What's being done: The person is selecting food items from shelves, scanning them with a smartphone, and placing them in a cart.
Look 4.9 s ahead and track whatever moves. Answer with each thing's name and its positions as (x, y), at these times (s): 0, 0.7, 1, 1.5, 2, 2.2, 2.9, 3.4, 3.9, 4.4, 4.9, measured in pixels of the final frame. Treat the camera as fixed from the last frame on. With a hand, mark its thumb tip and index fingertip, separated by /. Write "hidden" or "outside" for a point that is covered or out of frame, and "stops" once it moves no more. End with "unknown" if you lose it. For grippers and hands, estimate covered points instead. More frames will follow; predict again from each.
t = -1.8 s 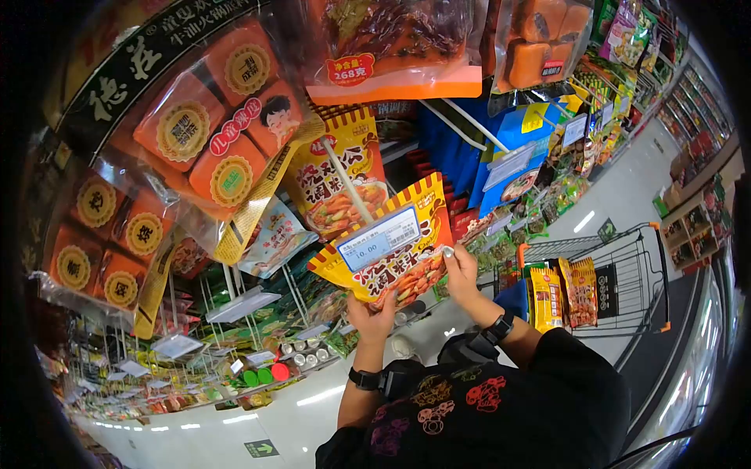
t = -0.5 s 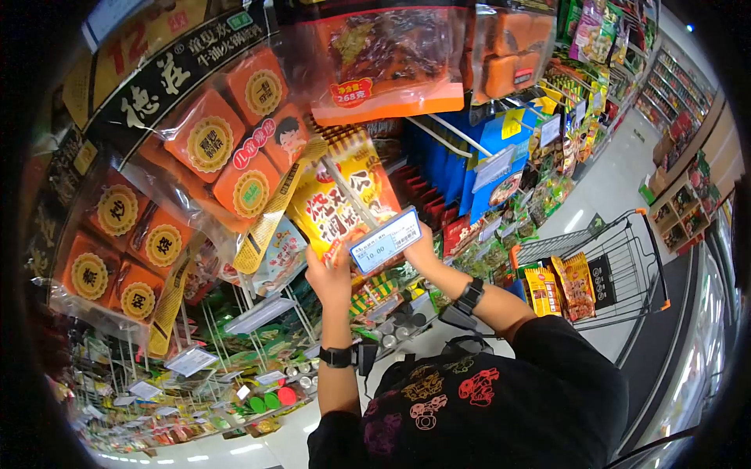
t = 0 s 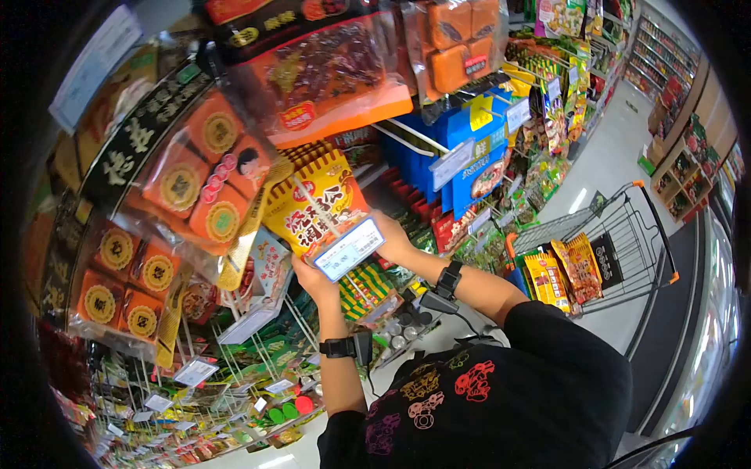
yellow chicken seasoning packet: hidden (608, 246) (612, 247) (604, 245) (630, 208) (644, 206) (654, 214) (617, 200) (488, 246) (369, 268) (365, 265)
left hand: (323, 249)/(303, 248) (561, 269)/(558, 264) (574, 290)/(571, 291) (582, 287)/(579, 290) (591, 257)/(597, 261) (591, 256)/(597, 261) (604, 257)/(610, 263) (589, 228)/(586, 230) (454, 297)/(462, 303) (358, 321)/(364, 320) (354, 318)/(361, 320)
right hand: (367, 226)/(369, 221) (567, 268)/(566, 269) (598, 279)/(603, 276) (597, 281)/(597, 280) (620, 253)/(620, 255) (626, 255)/(626, 257) (632, 260)/(635, 258) (626, 222)/(627, 223) (522, 243)/(529, 249) (429, 262)/(436, 268) (423, 257)/(432, 265)

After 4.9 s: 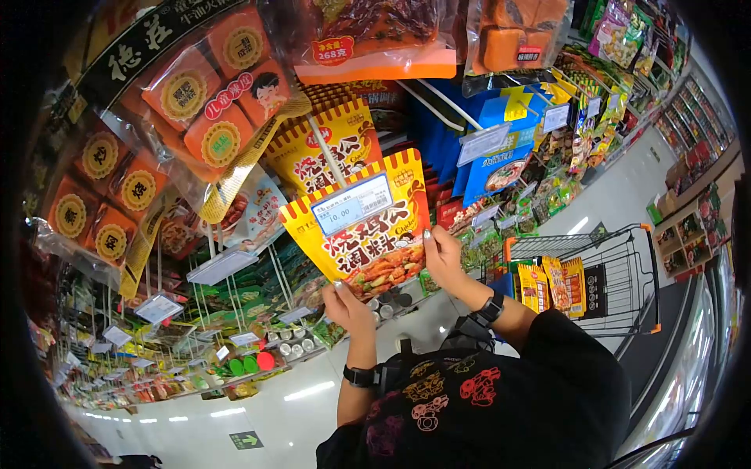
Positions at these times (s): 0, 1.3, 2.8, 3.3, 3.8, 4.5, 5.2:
yellow chicken seasoning packet: (364, 229) (371, 236) (329, 171) (341, 180) stops
left hand: (338, 283)/(345, 287) (355, 249)/(348, 215) (359, 236)/(347, 214) (503, 284)/(506, 276) (525, 312)/(513, 309) (525, 316)/(516, 314) (548, 312)/(540, 298)
right hand: (426, 235)/(433, 246) (427, 238)/(435, 247) (386, 195)/(384, 187) (505, 277)/(501, 272) (548, 309)/(550, 304) (547, 312)/(544, 316) (563, 303)/(564, 304)

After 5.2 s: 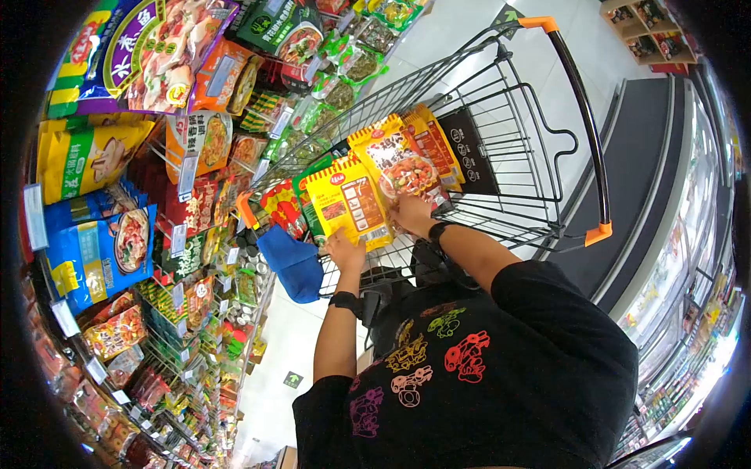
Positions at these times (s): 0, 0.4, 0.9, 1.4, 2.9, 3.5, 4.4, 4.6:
yellow chicken seasoning packet: (350, 206) (348, 208) (343, 210) hidden (337, 214) (329, 217) (318, 217) (318, 217)
yellow chicken seasoning packet: (394, 161) (395, 159) (403, 182) (366, 194) (359, 192) (368, 202) (340, 208) (351, 203)
left hand: (362, 241)/(341, 228) (375, 239)/(365, 229) (381, 204)/(386, 203) (353, 223)/(344, 203) (346, 238)/(339, 240) (376, 232)/(372, 229) (345, 244)/(327, 226) (363, 241)/(360, 220)
right hand: (392, 212)/(402, 205) (398, 211)/(399, 203) (436, 188)/(418, 181) (436, 204)/(414, 202) (364, 240)/(375, 236) (389, 238)/(397, 230) (353, 249)/(355, 253) (392, 191)/(393, 193)

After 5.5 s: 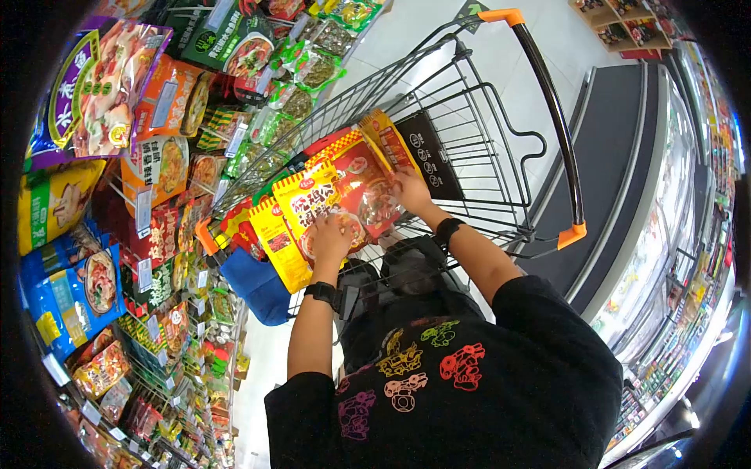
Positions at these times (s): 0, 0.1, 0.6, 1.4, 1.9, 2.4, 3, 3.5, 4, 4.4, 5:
yellow chicken seasoning packet: (317, 209) (319, 206) (320, 204) (319, 206) (318, 209) (331, 194) (368, 195) (344, 199) (357, 181) (353, 188) (287, 290)
yellow chicken seasoning packet: (390, 144) (390, 150) (386, 151) (382, 153) (385, 155) (371, 159) (371, 159) (371, 159) (380, 138) (376, 152) (306, 262)
left hand: (350, 226)/(335, 215) (354, 224)/(340, 211) (348, 225)/(338, 213) (333, 220)/(321, 210) (318, 224)/(286, 220) (344, 224)/(330, 216) (361, 229)/(347, 213) (403, 253)/(394, 245) (378, 229)/(370, 217) (370, 230)/(361, 217) (269, 285)/(286, 271)
right hand: (399, 182)/(400, 179) (411, 177)/(416, 173) (408, 176)/(419, 167) (407, 174)/(415, 163) (407, 178)/(415, 169) (340, 217)/(344, 195) (376, 192)/(372, 187) (371, 204)/(362, 192) (398, 169)/(405, 163) (390, 183)/(399, 184) (298, 323)/(297, 319)

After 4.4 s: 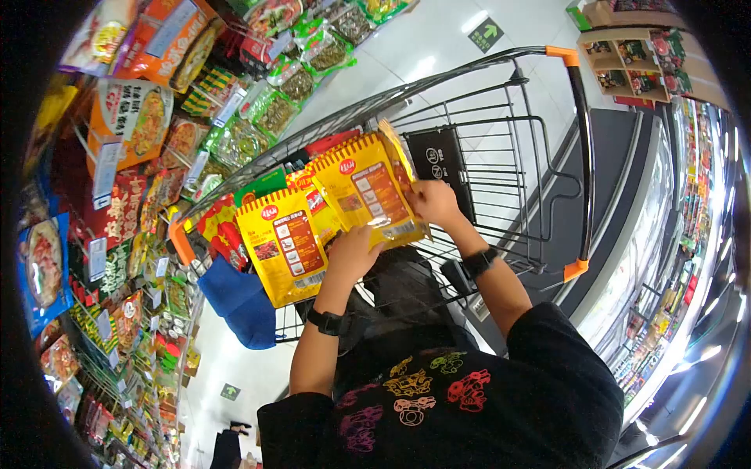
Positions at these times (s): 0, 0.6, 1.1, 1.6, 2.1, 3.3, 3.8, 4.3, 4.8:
yellow chicken seasoning packet: (367, 193) (285, 299) (293, 274) (276, 256) (189, 456) (91, 413) (81, 414) hidden hidden
yellow chicken seasoning packet: (399, 158) (344, 207) stops
left hand: (381, 244)/(370, 228) (255, 297)/(276, 281) (278, 310)/(260, 298) (275, 287)/(258, 287) outside (94, 432)/(89, 425) unknown
right hand: (410, 195)/(417, 198) (303, 354)/(300, 348) (324, 281)/(328, 273) (299, 270)/(313, 260) outside unknown

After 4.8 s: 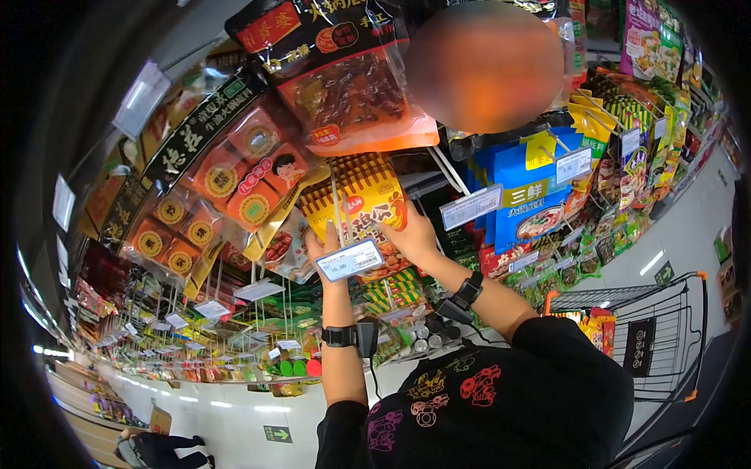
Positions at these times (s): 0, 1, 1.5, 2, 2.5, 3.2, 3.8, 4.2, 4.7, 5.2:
yellow chicken seasoning packet: hidden (564, 360) (562, 345) (568, 345) (621, 335) (443, 418) (400, 322) (378, 281) (378, 272) (372, 271)
left hand: (327, 226)/(324, 221) (533, 384)/(536, 378) (550, 363)/(546, 361) (555, 359)/(553, 360) (593, 355)/(598, 351) (442, 439)/(458, 429) (359, 334)/(367, 323) (336, 296)/(346, 285) (336, 289)/(343, 280) (331, 291)/(331, 280)
right hand: (383, 224)/(398, 206) (559, 376)/(561, 376) (573, 366)/(580, 359) (577, 359)/(577, 357) (636, 357)/(637, 344) (461, 425)/(451, 399) (424, 321)/(424, 301) (403, 275)/(406, 255) (406, 266)/(409, 247) (399, 269)/(405, 245)

